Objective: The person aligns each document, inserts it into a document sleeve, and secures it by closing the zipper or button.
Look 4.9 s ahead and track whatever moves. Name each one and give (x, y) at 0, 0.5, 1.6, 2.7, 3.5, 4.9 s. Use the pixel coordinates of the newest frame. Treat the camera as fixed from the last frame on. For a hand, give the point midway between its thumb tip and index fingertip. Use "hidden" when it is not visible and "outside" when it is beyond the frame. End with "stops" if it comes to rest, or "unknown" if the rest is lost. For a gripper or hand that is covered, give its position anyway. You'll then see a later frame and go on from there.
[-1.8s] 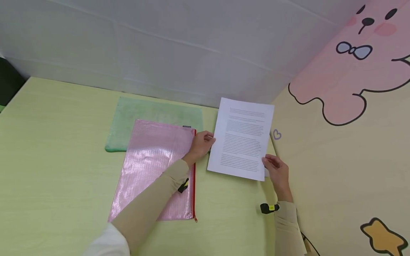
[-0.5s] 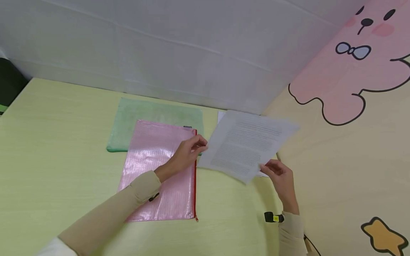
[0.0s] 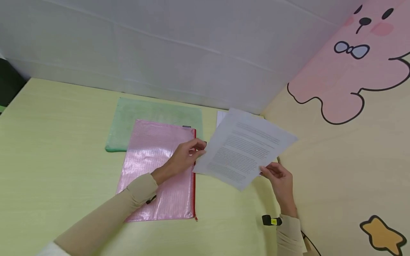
printed white sheet: (243, 149) (241, 148) (239, 155) (235, 157) (231, 165) (230, 169)
left hand: (200, 150) (200, 146) (188, 169) (184, 166) stops

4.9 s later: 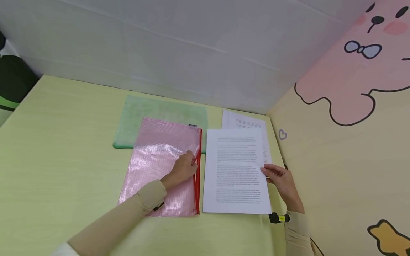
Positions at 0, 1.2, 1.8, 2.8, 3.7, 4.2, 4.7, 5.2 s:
pink mesh document sleeve with red zipper: (164, 167) (164, 168) (165, 167) (169, 168) (175, 172) (177, 172) (174, 167) (175, 167)
printed white sheet: (236, 169) (231, 168) (227, 167) (219, 167) (211, 169) (206, 169) (198, 165) (193, 165)
left hand: (190, 163) (190, 161) (191, 160) (194, 162) (199, 164) (201, 164) (198, 160) (199, 159)
right hand: (256, 168) (250, 167) (248, 165) (240, 166) (232, 167) (227, 167) (220, 164) (215, 163)

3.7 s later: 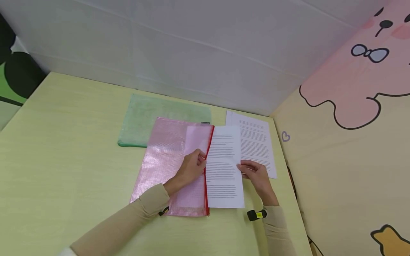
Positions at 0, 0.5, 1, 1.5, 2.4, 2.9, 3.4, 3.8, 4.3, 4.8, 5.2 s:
pink mesh document sleeve with red zipper: (176, 166) (178, 166) (176, 161) (177, 161) (183, 170) (185, 170) (186, 171) (186, 171) (183, 171) stops
printed white sheet: (212, 166) (207, 165) (199, 161) (194, 160) (192, 168) (189, 168) (188, 168) (187, 168) (184, 169) stops
left hand: (200, 160) (202, 159) (200, 155) (201, 155) (207, 163) (210, 164) (210, 164) (210, 164) (207, 163) stops
right hand: (233, 165) (228, 164) (221, 161) (216, 160) (213, 167) (210, 167) (208, 167) (208, 168) (206, 168) (208, 170) (213, 169)

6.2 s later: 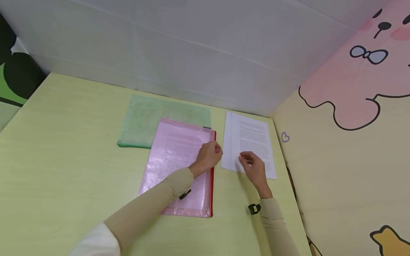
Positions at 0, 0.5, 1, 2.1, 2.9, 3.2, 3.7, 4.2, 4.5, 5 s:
printed white sheet: (252, 145) (252, 145) (252, 145) (252, 145) (251, 144) (252, 143) (257, 141) (258, 139) (261, 137) (264, 134)
left hand: (215, 150) (220, 144) (224, 144) (225, 149) (226, 151) (226, 150) (229, 148) (226, 144) (225, 143) (223, 144)
right hand: (234, 156) (245, 152) (255, 153) (264, 158) (263, 159) (263, 159) (266, 158) (269, 155) (270, 155) (273, 156)

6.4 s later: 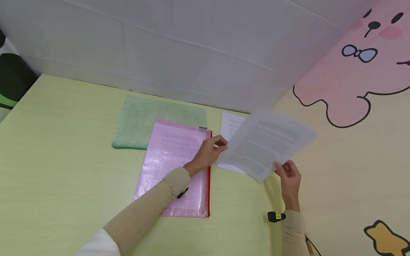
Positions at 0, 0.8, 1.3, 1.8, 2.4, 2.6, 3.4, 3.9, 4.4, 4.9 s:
printed white sheet: (264, 144) (263, 140) (260, 142) (256, 151) (249, 160) (247, 162) (245, 170) (241, 173) (237, 170) (235, 169)
left hand: (222, 147) (220, 140) (220, 138) (215, 148) (201, 165) (201, 168) (198, 168) stops
right hand: (271, 161) (274, 158) (274, 157) (271, 159) (266, 165) (265, 167) (264, 171) (261, 172) (256, 168) (254, 168)

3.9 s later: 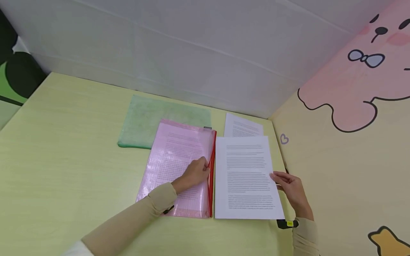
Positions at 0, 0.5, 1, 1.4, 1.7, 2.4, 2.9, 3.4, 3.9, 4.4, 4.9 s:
printed white sheet: (245, 176) (241, 172) (239, 171) (236, 172) (233, 170) (224, 169) (217, 169) (211, 168) (204, 167) (198, 167) (192, 167)
right hand: (265, 174) (261, 170) (258, 171) (255, 171) (253, 170) (245, 170) (239, 169) (231, 168) (225, 167) (218, 167) (213, 166)

